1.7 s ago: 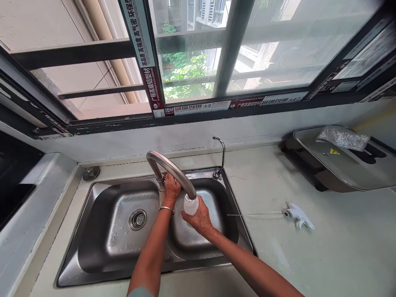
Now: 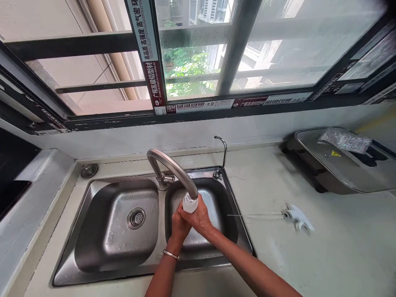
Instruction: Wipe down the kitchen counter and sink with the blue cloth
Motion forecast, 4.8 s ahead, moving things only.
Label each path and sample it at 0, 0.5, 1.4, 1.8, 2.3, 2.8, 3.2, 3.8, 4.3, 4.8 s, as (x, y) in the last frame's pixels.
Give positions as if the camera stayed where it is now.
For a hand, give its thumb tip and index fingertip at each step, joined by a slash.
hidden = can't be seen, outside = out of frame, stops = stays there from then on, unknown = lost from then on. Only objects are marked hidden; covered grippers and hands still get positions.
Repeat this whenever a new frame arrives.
left hand: (191, 212)/(190, 205) (194, 211)/(187, 198) (191, 210)/(184, 200) (191, 209)/(184, 199) (191, 208)/(183, 196) stops
right hand: (181, 208)/(190, 196) (217, 198)/(218, 187) (232, 192)/(239, 181) stops

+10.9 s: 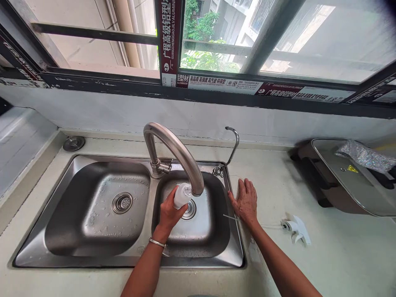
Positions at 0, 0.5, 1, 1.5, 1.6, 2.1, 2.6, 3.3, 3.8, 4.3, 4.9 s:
left hand: (184, 202)/(177, 187) (184, 202)/(177, 187) (183, 202)/(176, 188) (181, 203)/(174, 189) (181, 203)/(174, 189) (181, 206)/(175, 190) (184, 208)/(177, 190) (181, 204)/(179, 191) (182, 207)/(180, 192) (182, 209)/(179, 190) (174, 214)/(176, 190)
right hand: (230, 192)/(240, 180) (230, 192)/(239, 180) (230, 192)/(239, 180) (230, 192)/(239, 181) (230, 192)/(240, 181) (206, 187)/(202, 177) (191, 209)/(190, 185) (174, 208)/(180, 192) stops

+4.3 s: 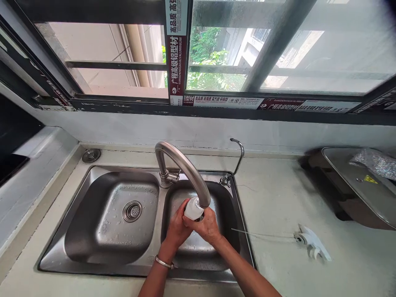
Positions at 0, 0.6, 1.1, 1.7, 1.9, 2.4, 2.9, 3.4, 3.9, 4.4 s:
white plastic bottle: (192, 210) (190, 211) (190, 211) (192, 211) (192, 211) (192, 210) (193, 210) (193, 210) (194, 211) (211, 229)
left hand: (191, 218)/(188, 200) (183, 224)/(184, 200) (182, 221)/(184, 202) (180, 220)/(183, 203) (181, 220)/(184, 204) (173, 193)/(175, 182) (184, 178)/(180, 169) (184, 175)/(180, 169) (180, 171)/(180, 171) (176, 168)/(177, 170)
right hand: (185, 218)/(192, 201) (183, 217)/(190, 200) (184, 217)/(191, 200) (185, 216)/(192, 199) (185, 216)/(192, 200) (185, 216)/(193, 199) (185, 215)/(193, 198) (185, 216)/(192, 198) (186, 218)/(193, 201) (201, 238)/(209, 219)

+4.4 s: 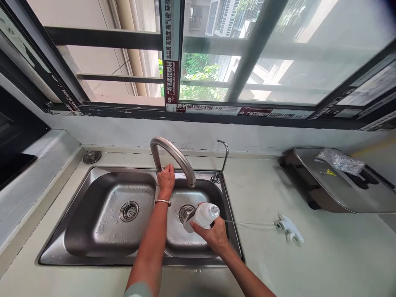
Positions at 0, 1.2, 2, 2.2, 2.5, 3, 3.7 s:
white plastic bottle: (202, 217) (340, 288) (334, 285) (334, 285) (348, 292) outside (341, 288)
left hand: (171, 167)/(173, 169) (233, 242)/(230, 236) (274, 226)/(274, 220) (283, 236)/(288, 222) outside/(320, 265) outside/(336, 291) (283, 243)/(296, 238)
right hand: (193, 224)/(200, 208) (323, 295)/(346, 284) outside outside outside outside outside

